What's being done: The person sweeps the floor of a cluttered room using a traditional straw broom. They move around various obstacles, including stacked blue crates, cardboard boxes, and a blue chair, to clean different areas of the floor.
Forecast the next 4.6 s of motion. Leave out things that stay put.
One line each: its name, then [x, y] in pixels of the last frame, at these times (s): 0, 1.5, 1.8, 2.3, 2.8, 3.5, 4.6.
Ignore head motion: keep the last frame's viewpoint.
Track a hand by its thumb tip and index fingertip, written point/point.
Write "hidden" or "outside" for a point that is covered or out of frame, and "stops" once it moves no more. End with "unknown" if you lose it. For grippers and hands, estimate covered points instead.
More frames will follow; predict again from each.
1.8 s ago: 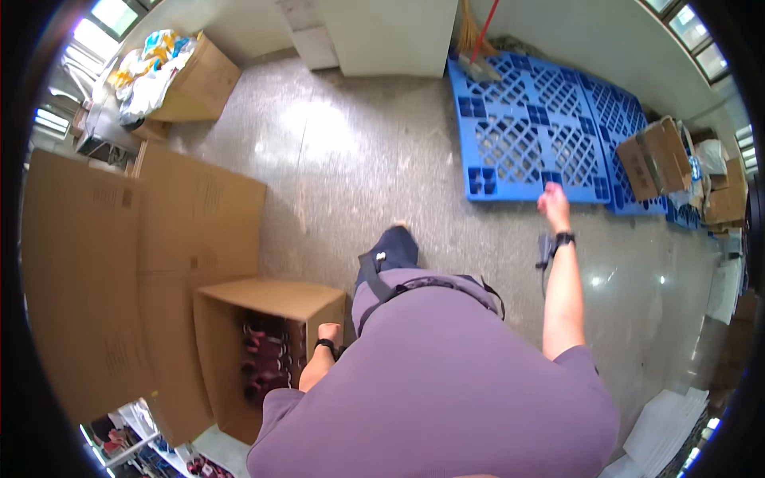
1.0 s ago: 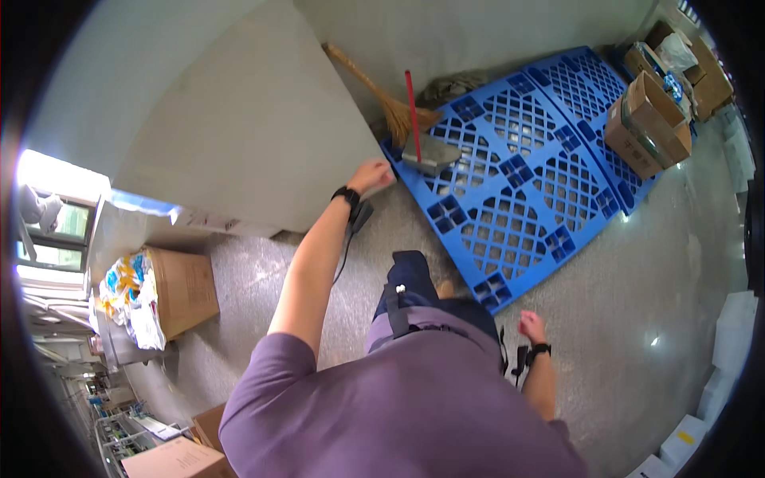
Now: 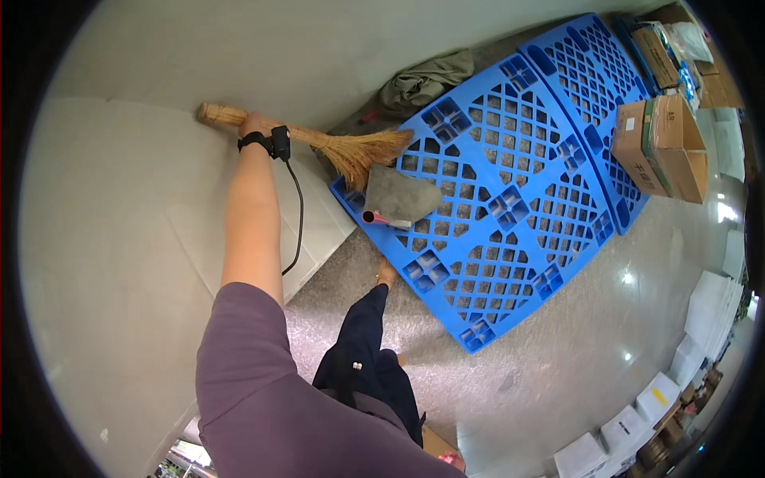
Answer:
straw broom: [311, 137] [458, 433] [434, 433] [440, 458] [466, 474] outside outside
dustpan with red handle: [397, 198] [397, 198] [393, 201] [468, 257] [555, 371] [532, 445] [531, 477]
left hand: [273, 110]/[260, 109] [361, 213]/[349, 196] [392, 189]/[388, 180] [544, 338]/[529, 322] [588, 426]/[581, 418] [557, 475]/[555, 474] outside
right hand: [449, 449]/[445, 448] [466, 457]/[459, 453] [437, 467]/[435, 463] outside outside outside outside

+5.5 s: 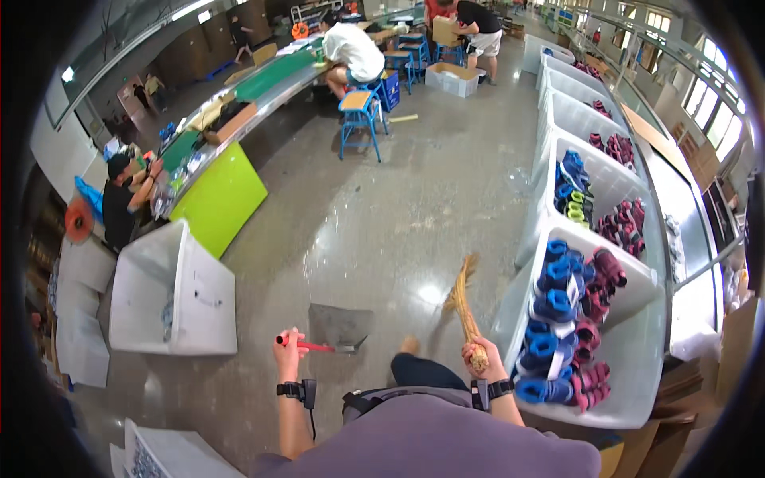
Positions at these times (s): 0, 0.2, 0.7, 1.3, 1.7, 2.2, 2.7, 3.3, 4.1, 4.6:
straw broom: [463, 308] [470, 230] [495, 140] [509, 84] [517, 68] [530, 55] [533, 45] [532, 38] [521, 35] [504, 27]
dustpan with red handle: [338, 330] [361, 246] [416, 139] [479, 76] [493, 60] [513, 49] [522, 45] [521, 40] [499, 43] [490, 50]
left hand: [294, 327]/[301, 335] [318, 236]/[323, 244] [405, 122]/[406, 128] [465, 64]/[464, 68] [486, 51]/[486, 54] [507, 43]/[507, 45] [517, 41]/[518, 42] [517, 36]/[517, 38] [499, 39]/[498, 40] [492, 47]/[491, 49]
right hand: [477, 335]/[472, 339] [485, 251]/[478, 256] [504, 158]/[502, 162] [515, 92]/[515, 95] [523, 73]/[523, 77] [534, 59]/[534, 61] [538, 48]/[538, 51] [538, 41]/[537, 43] [527, 36]/[527, 38] [513, 27]/[513, 29]

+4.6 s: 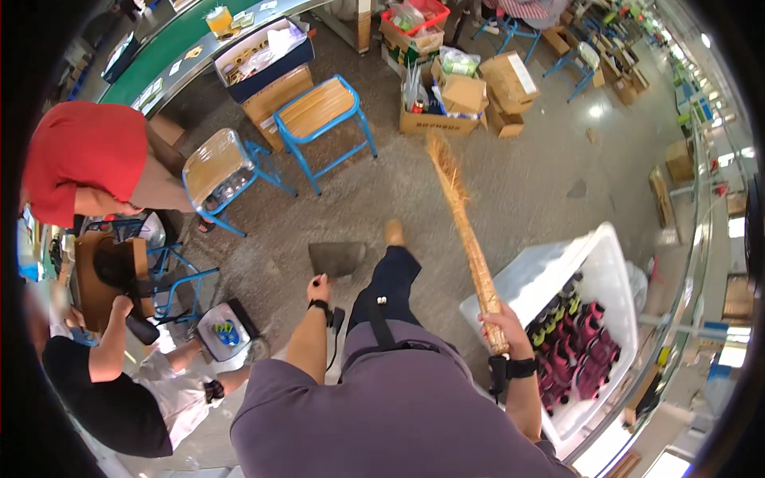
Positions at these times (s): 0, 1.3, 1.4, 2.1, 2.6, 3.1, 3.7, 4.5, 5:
straw broom: [466, 239] [333, 29] [328, 31] [344, 49] [341, 49] [318, 40] [324, 39] [332, 39] [362, 55]
dustpan with red handle: [336, 261] [308, 102] stops
left hand: [324, 276]/[323, 278] [350, 104]/[335, 98] [345, 91]/[333, 86] [266, 8]/[252, 9] [273, 6]/[255, 6] [350, 97]/[339, 99] [360, 112]/[348, 116] [356, 105]/[340, 105] [356, 106]/[339, 105]
right hand: [485, 315]/[486, 304] [347, 30]/[347, 29] [338, 32]/[338, 32] [363, 47]/[364, 48] [363, 49]/[362, 49] [332, 37]/[333, 42] [324, 46]/[327, 48] [344, 41]/[349, 43] [384, 53]/[385, 55]

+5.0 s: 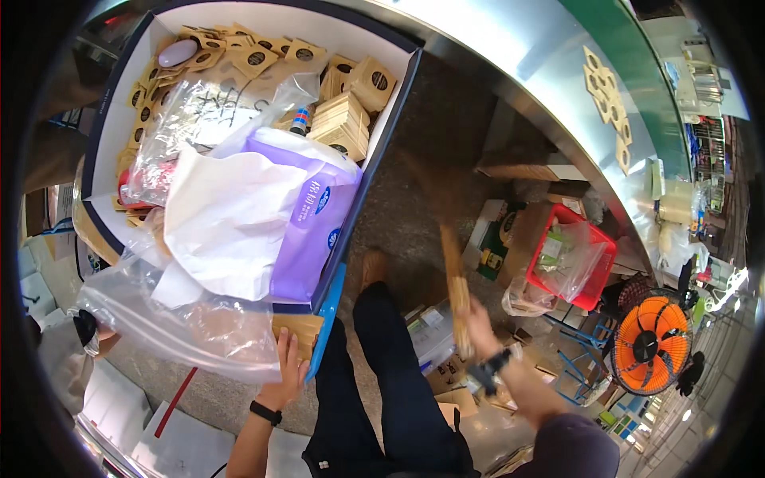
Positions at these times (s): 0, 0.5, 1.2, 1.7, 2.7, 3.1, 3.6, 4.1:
straw broom: [449, 245] [436, 150] [423, 249] [462, 306] [451, 248] [480, 258] [555, 267] [576, 223]
red plastic basket with bags: [571, 257] [571, 257] [571, 257] [571, 257] [552, 259] [542, 311] [568, 313] [568, 313]
plastic-lined cardboard box with green print: [514, 249] [514, 249] [514, 249] [514, 249] [495, 259] [511, 272] [505, 277] [505, 277]
left hand: [306, 365]/[291, 336] [304, 361]/[289, 333] [304, 355]/[290, 327] [307, 357]/[296, 330] [422, 314]/[416, 295] [439, 332]/[435, 304] [535, 319]/[525, 312] [487, 299]/[479, 295]
right hand: [462, 304]/[461, 295] [434, 182]/[437, 180] [441, 328]/[454, 301] [470, 375]/[478, 355] [519, 312]/[516, 311] [515, 347]/[513, 346] [526, 338]/[511, 329] [567, 244]/[563, 243]

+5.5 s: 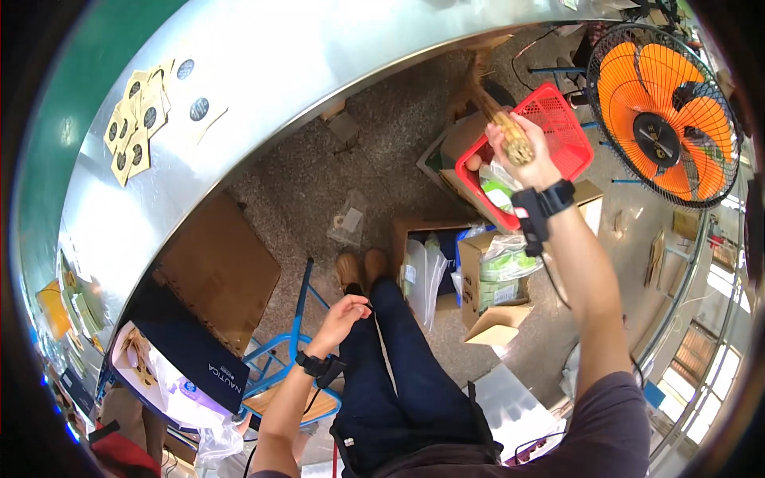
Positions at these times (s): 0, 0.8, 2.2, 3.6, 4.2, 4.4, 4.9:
straw broom: [490, 108] [402, 198] [381, 277] [395, 281] [364, 275] [353, 283] [337, 252]
red plastic basket with bags: [532, 153] [532, 153] [532, 153] [532, 153] [532, 153] [519, 151] [510, 142]
plastic-lined cardboard box with green print: [454, 155] [454, 155] [454, 155] [454, 155] [454, 155] [448, 167] [447, 175]
left hand: [362, 307]/[368, 301] [354, 296]/[360, 292] [355, 374]/[359, 368] [371, 366]/[375, 361] [384, 293]/[384, 294] [367, 320]/[366, 316] [349, 317]/[347, 307]
right hand: [510, 113]/[495, 118] [399, 231]/[406, 222] [444, 317]/[435, 283] [448, 309]/[440, 288] [462, 286]/[452, 281] [535, 225]/[533, 228] [523, 217]/[524, 207]

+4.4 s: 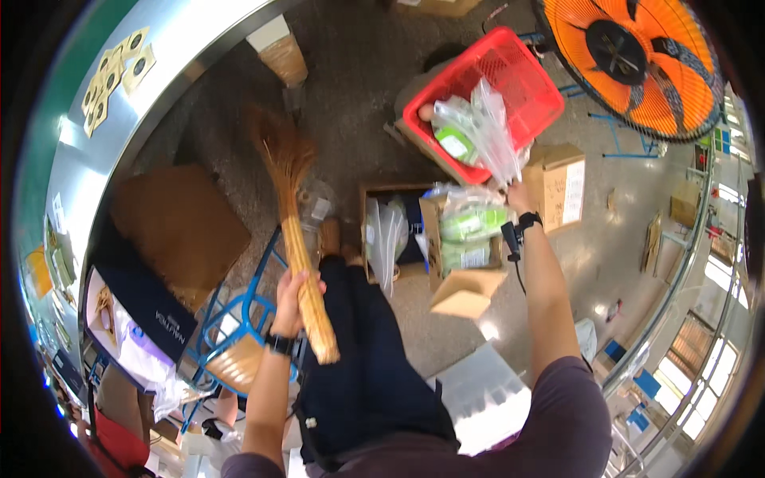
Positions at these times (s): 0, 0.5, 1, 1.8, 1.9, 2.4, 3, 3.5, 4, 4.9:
straw broom: [293, 233] [284, 206] [276, 211] [320, 236] [329, 235] [482, 172] [480, 165] [402, 112] [455, 158] [515, 189]
red plastic basket with bags: [484, 106] [473, 97] [415, 24] [356, 8] stops
plastic-lined cardboard box with green print: [415, 129] [414, 137] [373, 83] [359, 52] stops
left hand: [306, 272]/[308, 269] [292, 271]/[293, 262] [289, 288]/[288, 274] [318, 333]/[312, 307] [326, 330]/[320, 301] [334, 262]/[340, 255] [312, 260]/[317, 257] [319, 240]/[327, 242] [460, 191]/[452, 194] [539, 212]/[524, 213]
right hand: [508, 185]/[506, 189] [494, 176]/[496, 167] [428, 98]/[426, 96] [342, 251]/[348, 264] [335, 262]/[340, 274] [483, 157]/[473, 165] [496, 179]/[476, 181] [432, 133]/[408, 139] [535, 205]/[536, 195] [554, 216]/[546, 212]

